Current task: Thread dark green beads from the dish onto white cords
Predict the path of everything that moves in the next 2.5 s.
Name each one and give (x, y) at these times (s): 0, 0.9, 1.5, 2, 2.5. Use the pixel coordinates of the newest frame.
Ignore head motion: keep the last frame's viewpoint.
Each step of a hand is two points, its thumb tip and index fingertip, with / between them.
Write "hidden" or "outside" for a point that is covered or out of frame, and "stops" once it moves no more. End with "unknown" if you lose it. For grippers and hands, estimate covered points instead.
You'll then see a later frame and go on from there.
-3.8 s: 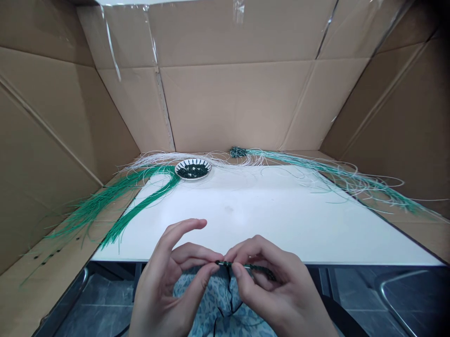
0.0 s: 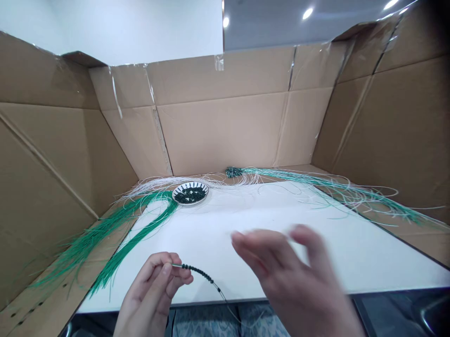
cord strung with dark green beads: (200, 271) (220, 265) (216, 265) (204, 267) (204, 264)
left hand: (177, 260)/(175, 263) (218, 268)/(227, 265) (210, 265)/(216, 266) (194, 260)/(197, 251) (188, 260)/(191, 266)
right hand: (249, 286)/(240, 240) (221, 265)/(225, 271) (226, 261)/(227, 260) (222, 280)/(216, 277) (220, 284)/(218, 284)

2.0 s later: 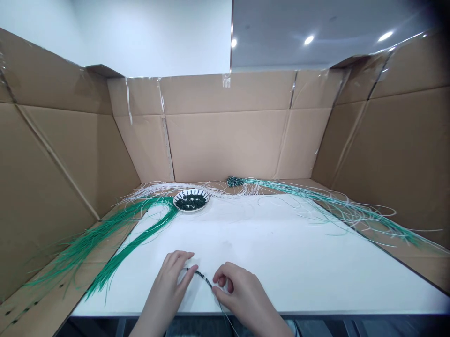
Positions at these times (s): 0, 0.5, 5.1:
left hand: (193, 267)/(195, 259) (187, 267)/(189, 274) unknown

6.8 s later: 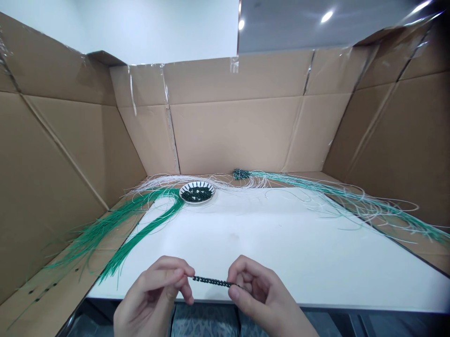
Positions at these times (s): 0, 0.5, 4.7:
cord strung with dark green beads: (213, 282) (236, 288) hidden
left hand: (177, 276)/(186, 278) (223, 314)/(228, 324) unknown
right hand: (227, 284)/(230, 289) (242, 271)/(243, 278) (209, 193)/(209, 190)

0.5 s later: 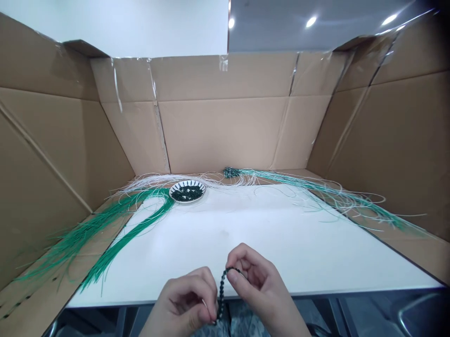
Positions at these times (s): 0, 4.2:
right hand: (227, 267)/(230, 274) (200, 192)/(200, 189)

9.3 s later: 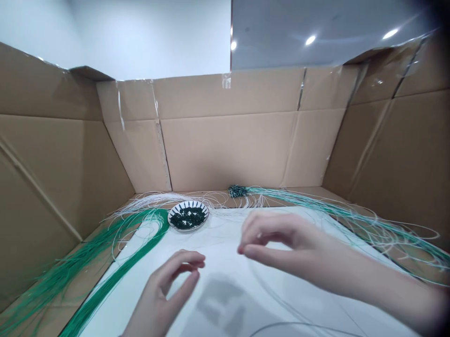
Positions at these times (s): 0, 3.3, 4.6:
thin white cord: (250, 264) outside outside
left hand: (197, 268)/(200, 266) outside outside
right hand: (242, 249)/(251, 262) (210, 283)/(205, 281) (209, 279)/(207, 270)

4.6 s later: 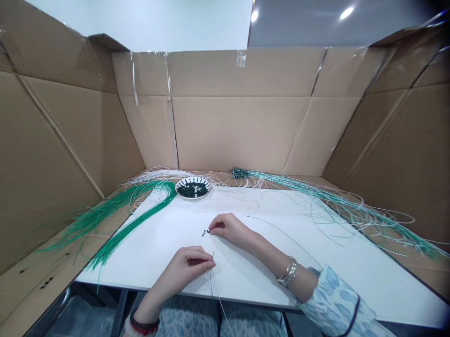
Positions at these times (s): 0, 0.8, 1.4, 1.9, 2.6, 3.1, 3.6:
right hand: (207, 232)/(206, 227) (215, 228)/(213, 223) (218, 226)/(215, 222) (217, 224)/(214, 220) (212, 226)/(210, 221) (215, 220)/(213, 216) (214, 222)/(211, 218)

